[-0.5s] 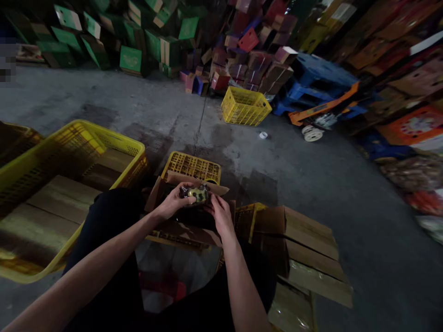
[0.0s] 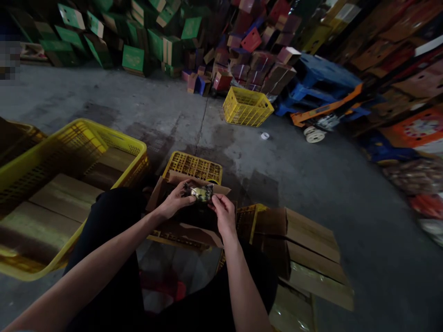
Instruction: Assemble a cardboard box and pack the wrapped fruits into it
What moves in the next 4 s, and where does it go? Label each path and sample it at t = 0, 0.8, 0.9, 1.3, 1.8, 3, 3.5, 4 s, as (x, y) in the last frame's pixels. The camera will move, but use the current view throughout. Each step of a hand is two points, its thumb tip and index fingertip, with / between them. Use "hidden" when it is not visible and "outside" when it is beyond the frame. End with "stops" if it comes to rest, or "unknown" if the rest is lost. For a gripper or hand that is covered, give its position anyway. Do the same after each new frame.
left hand: (194, 197)/(193, 180) (200, 205)/(196, 193) (200, 206)/(196, 194) (200, 206)/(197, 193) (194, 194)/(193, 186) (199, 201)/(195, 189) (187, 188)/(196, 193) (190, 189)/(198, 191)
right hand: (212, 196)/(211, 196) (207, 199)/(207, 199) (206, 199)/(207, 198) (206, 199)/(206, 198) (211, 196)/(210, 197) (204, 200)/(201, 201) (213, 195)/(211, 193) (212, 197)/(212, 194)

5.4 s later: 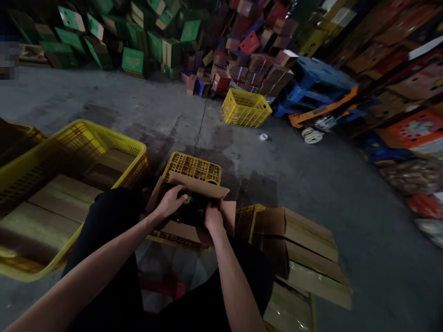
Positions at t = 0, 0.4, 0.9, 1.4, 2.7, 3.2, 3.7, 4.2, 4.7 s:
plastic-wrapped green fruit: hidden hidden (200, 205) (194, 195) (200, 196) stops
left hand: (187, 196)/(189, 188) (190, 191)/(192, 186) (202, 212)/(207, 198) (198, 196)/(200, 188) (189, 188)/(192, 193) (190, 189)/(188, 193) (194, 193)/(193, 195) (193, 193)/(194, 189) (195, 195)/(195, 190)
right hand: (211, 212)/(208, 205) (213, 207)/(209, 205) (216, 202)/(214, 201) (206, 202)/(204, 196) (211, 199)/(210, 200) (214, 197)/(213, 196) stops

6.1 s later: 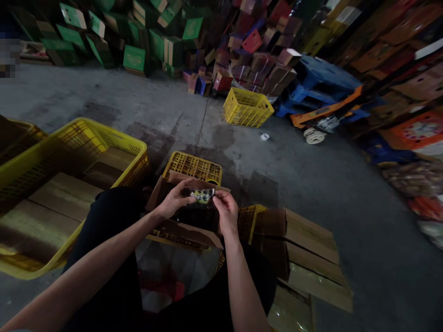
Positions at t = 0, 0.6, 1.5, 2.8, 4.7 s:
plastic-wrapped green fruit: (201, 196) (200, 197) (199, 204) (176, 209) hidden
left hand: (196, 199)/(194, 179) (196, 201)/(194, 179) (197, 198)/(196, 182) (172, 216)/(177, 205) unknown
right hand: (214, 197)/(216, 192) (214, 198)/(216, 193) (201, 206)/(201, 195) (196, 240)/(195, 231) unknown

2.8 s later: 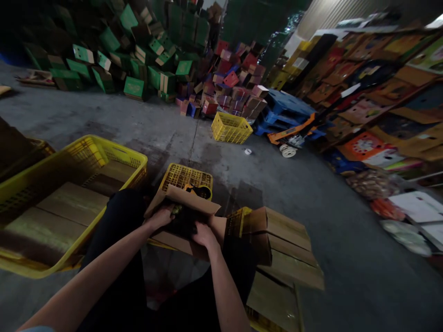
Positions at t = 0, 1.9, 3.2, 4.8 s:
plastic-wrapped green fruit: hidden hidden (201, 224) (202, 233)

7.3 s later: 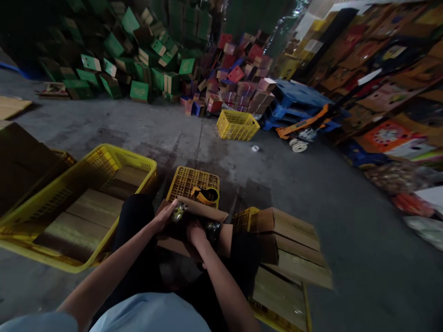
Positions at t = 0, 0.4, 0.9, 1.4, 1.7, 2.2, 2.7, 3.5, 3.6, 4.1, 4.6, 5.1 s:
plastic-wrapped green fruit: (213, 231) (213, 231) (213, 231) (213, 231) (213, 231) (205, 226) (205, 225) hidden hidden hidden hidden hidden
right hand: (188, 233)/(184, 232) (178, 221)/(182, 212) unknown

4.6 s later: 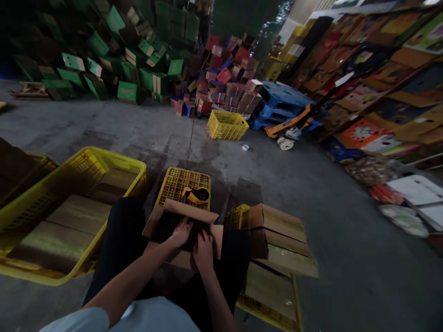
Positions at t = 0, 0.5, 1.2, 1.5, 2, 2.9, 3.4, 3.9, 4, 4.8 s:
left hand: (186, 230)/(191, 224) (185, 228)/(192, 225) (191, 245)/(193, 247) (187, 243)/(193, 239) (184, 237)/(187, 226) (165, 237)/(170, 236) unknown
right hand: (200, 246)/(196, 234) (202, 244)/(196, 234) (202, 226)/(197, 227) (201, 230)/(197, 226) (198, 231)/(194, 227) (195, 246)/(190, 245) (186, 240)/(181, 238) (181, 235)/(177, 233) (182, 235)/(178, 230) (185, 237)/(181, 233)

